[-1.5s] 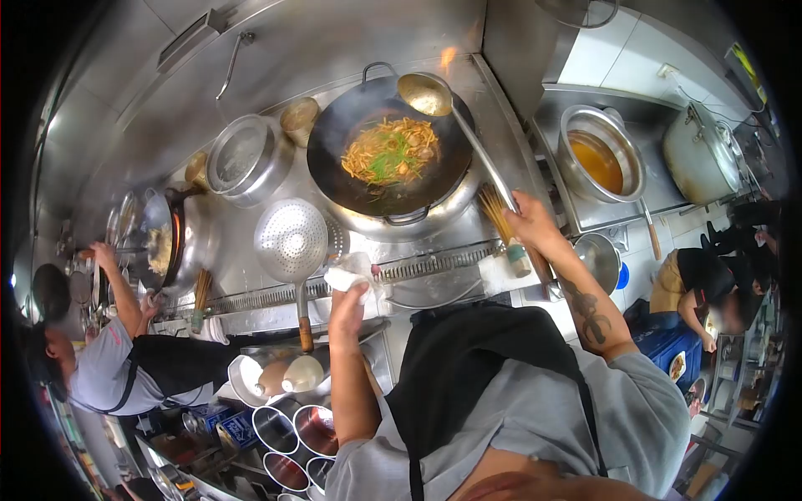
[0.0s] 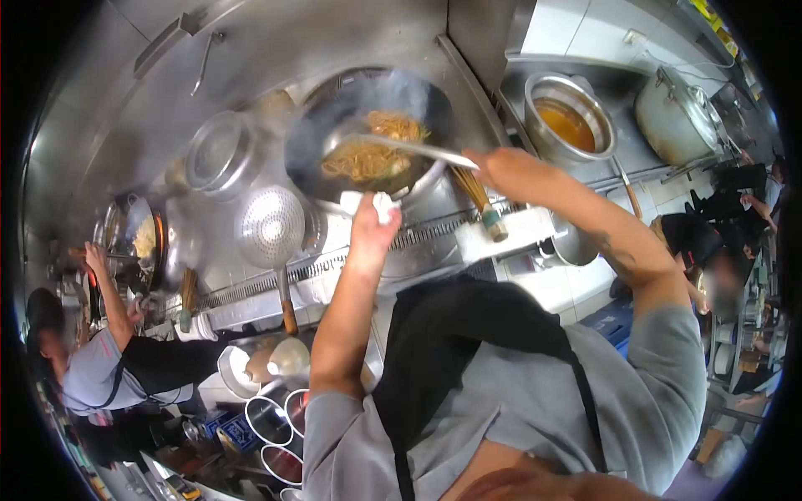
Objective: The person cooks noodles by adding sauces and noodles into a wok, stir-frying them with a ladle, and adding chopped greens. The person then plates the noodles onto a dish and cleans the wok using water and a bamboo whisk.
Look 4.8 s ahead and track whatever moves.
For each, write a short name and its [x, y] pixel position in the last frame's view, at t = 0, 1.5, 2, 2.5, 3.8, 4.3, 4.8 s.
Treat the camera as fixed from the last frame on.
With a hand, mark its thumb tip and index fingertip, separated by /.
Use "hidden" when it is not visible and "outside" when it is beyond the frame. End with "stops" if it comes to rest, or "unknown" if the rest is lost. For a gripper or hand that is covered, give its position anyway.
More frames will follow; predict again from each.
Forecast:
black wok: [370, 138] [358, 120] [367, 149] [382, 162] [371, 137] [359, 124] [364, 154]
long steel ladle with wooden handle: [420, 149] [387, 122] [421, 135] [439, 150] [419, 132] [439, 153] [438, 164]
white cloth: [368, 204] [364, 192] [376, 208] [397, 266] [382, 228] [361, 197] [378, 228]
stir-fried noodles with greens: [373, 150] [351, 127] [374, 148] [365, 100] [362, 121] [358, 119] [359, 141]
left hand: [376, 193]/[383, 193] [372, 176]/[370, 181] [375, 195]/[380, 192] [396, 238]/[404, 237] [384, 218]/[390, 218] [368, 185]/[370, 184] [382, 208]/[386, 208]
right hand: [478, 182]/[469, 162] [407, 142]/[408, 139] [496, 149]/[481, 127] [496, 173]/[491, 162] [479, 159]/[471, 143] [512, 175]/[500, 163] [508, 179]/[497, 162]

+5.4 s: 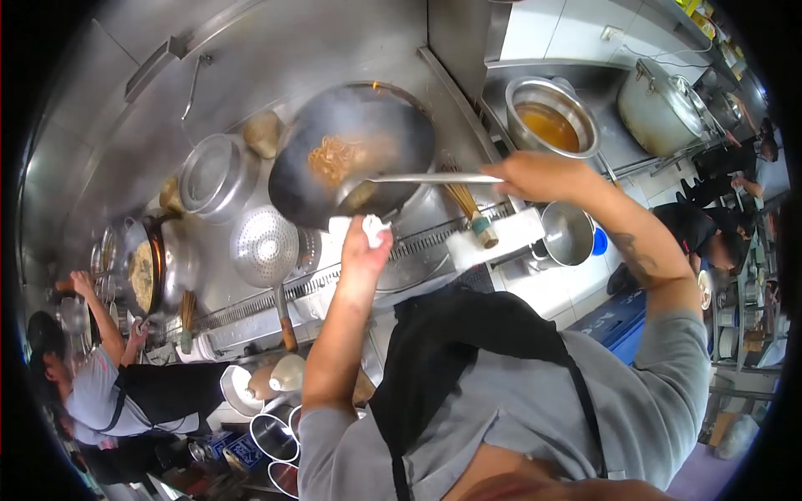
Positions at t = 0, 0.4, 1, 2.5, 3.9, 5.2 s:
black wok: [352, 163] [358, 167] [342, 141] [358, 165] [345, 167] [350, 184]
long steel ladle with wooden handle: [426, 178] [440, 154] [380, 164] [417, 170] [399, 190] [433, 190]
white cloth: [361, 229] [374, 258] [355, 208] [364, 245] [340, 235] [327, 264]
stir-fried noodles with greens: [346, 158] [332, 133] [344, 149] [336, 176] [330, 173] [340, 185]
left hand: [364, 213]/[366, 213] [378, 241]/[384, 242] [362, 194]/[363, 196] [369, 231]/[375, 234] [344, 221]/[351, 220] [335, 251]/[337, 254]
right hand: [500, 182]/[485, 168] [504, 170]/[501, 163] [431, 180]/[423, 167] [465, 194]/[463, 182] [466, 215]/[455, 196] [478, 257]/[478, 221]

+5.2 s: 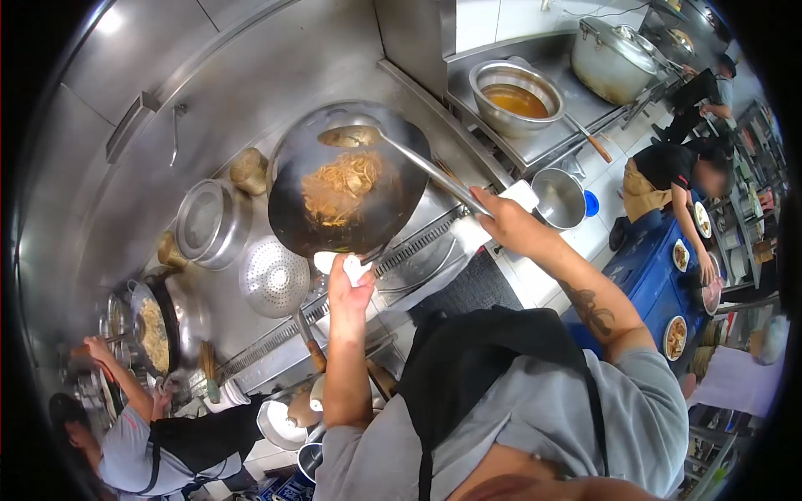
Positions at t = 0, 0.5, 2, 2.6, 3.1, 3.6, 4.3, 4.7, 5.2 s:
black wok: [350, 185] [379, 179] [624, 443] [615, 496] [639, 491] [641, 484] [635, 490] stops
long steel ladle with wooden handle: [429, 168] [452, 221] outside outside outside outside outside outside outside
white cloth: [343, 266] [373, 281] [556, 355] [569, 439] [593, 444] [598, 433] [600, 436] [596, 445] [597, 446]
stir-fried noodles with greens: [341, 188] [353, 159] [614, 441] outside outside outside outside stops
left hand: [349, 252]/[351, 254] [388, 275]/[388, 274] [559, 369]/[553, 376] [569, 451]/[566, 452] [590, 458]/[590, 455] [595, 447]/[593, 446] [595, 451]/[594, 449] [589, 460]/[587, 460] [592, 462]/[589, 460]
right hand: [485, 219]/[476, 186] [461, 242]/[457, 244] outside outside outside outside outside outside outside

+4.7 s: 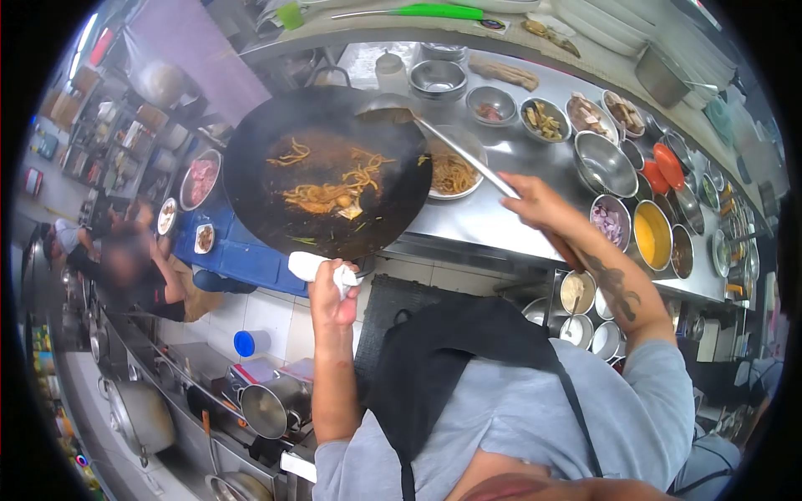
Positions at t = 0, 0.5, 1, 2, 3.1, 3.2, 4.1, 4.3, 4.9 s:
black wok: [327, 175] [327, 173] [329, 167] [326, 157] [323, 179] [322, 180] [296, 232] [267, 276] [276, 419]
long steel ladle with wooden handle: [474, 162] [452, 194] [459, 160] [514, 158] [555, 144] [543, 147] [411, 235] [365, 279] [246, 363]
white cloth: [323, 271] [326, 266] [327, 263] [325, 248] [322, 278] [322, 279] [295, 332] [285, 380] [335, 413]
left hand: [335, 260]/[338, 260] [335, 255]/[337, 256] [337, 252]/[338, 253] [336, 236]/[339, 236] [336, 264]/[337, 264] [337, 266]/[339, 265] [298, 325]/[303, 327] [283, 371]/[290, 371] [323, 408]/[325, 407]
right hand: [504, 199]/[494, 171] [514, 218]/[499, 198] [522, 189]/[507, 165] [571, 191]/[558, 167] [601, 196]/[596, 167] [584, 211]/[582, 184] [451, 283]/[442, 251] [405, 310]/[389, 286] [279, 318]/[264, 330]

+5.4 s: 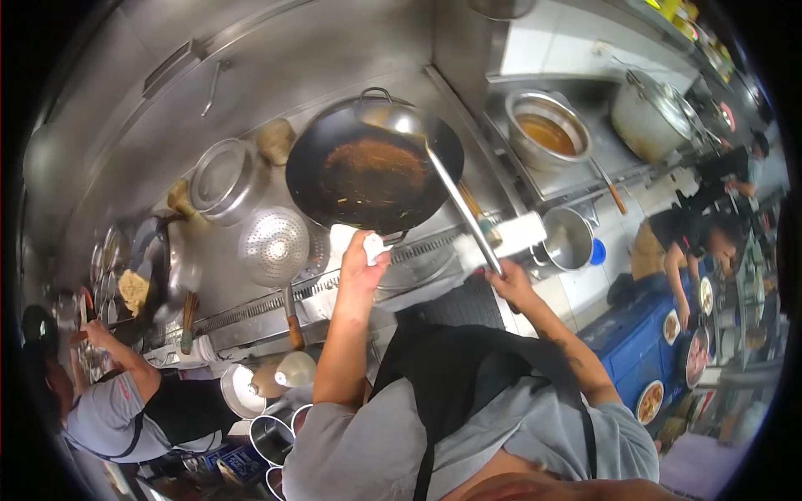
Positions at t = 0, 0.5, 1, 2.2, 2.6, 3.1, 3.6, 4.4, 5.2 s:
black wok: [375, 167] [363, 145] stops
long steel ladle with wooden handle: [454, 192] [341, 125] [265, 134] [225, 181] [277, 133] [385, 105] [277, 118] [230, 161] [396, 146]
white cloth: [358, 243] [365, 208] [348, 317] [342, 293] stops
left hand: [368, 230]/[370, 232] [370, 198]/[374, 200] [357, 302]/[353, 302] [348, 297]/[324, 288] [353, 270]/[321, 256] [400, 195]/[398, 195] [344, 282]/[340, 283] [317, 321]/[312, 321] [388, 205]/[406, 206]
right hand: [489, 275]/[491, 274] [365, 155]/[362, 153] [256, 136]/[258, 136] [232, 167]/[232, 170] [301, 125]/[289, 138] [411, 135]/[407, 131] [300, 137]/[303, 136] [241, 148]/[234, 162] [396, 180]/[398, 178]

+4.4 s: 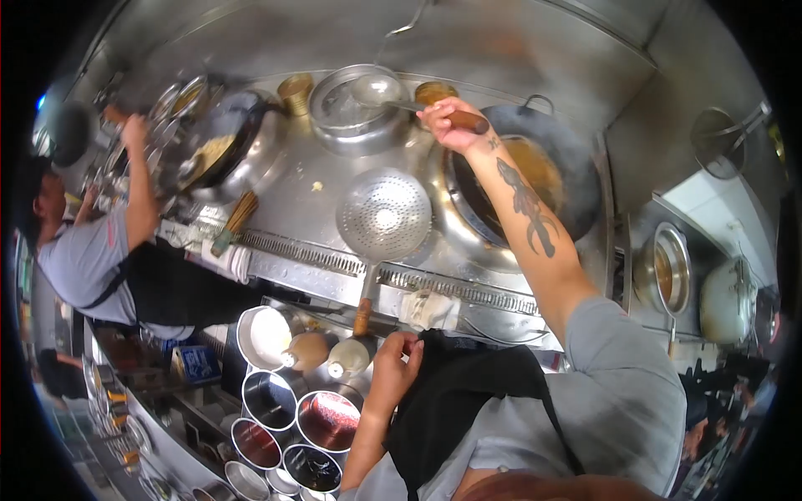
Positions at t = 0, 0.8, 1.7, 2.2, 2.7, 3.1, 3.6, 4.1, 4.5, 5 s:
long steel ladle with wooden handle: [416, 108] [586, 225] [516, 228] [524, 232] [522, 225] [539, 213] [504, 242] [495, 239] [527, 242] [611, 255]
bamboo whisk: [586, 313] [586, 313] [576, 290] [567, 190] [546, 190] [562, 203] [588, 183] [572, 176] [615, 183] [689, 234]
left hand: [421, 345]/[414, 341] [552, 277]/[558, 281] [469, 273]/[472, 246] [462, 252]/[459, 240] [459, 244]/[458, 236] [483, 214]/[482, 208] [452, 293]/[438, 289] [434, 291]/[424, 286] [491, 305]/[482, 309] [577, 300]/[578, 287]
right hand: [441, 105]/[417, 111] [569, 256]/[568, 253] [571, 319]/[576, 313] [587, 237]/[587, 218] [567, 220]/[569, 210] [577, 222]/[580, 215] [596, 212]/[597, 202] [590, 206]/[592, 196] [625, 214]/[629, 203] [691, 266]/[682, 260]

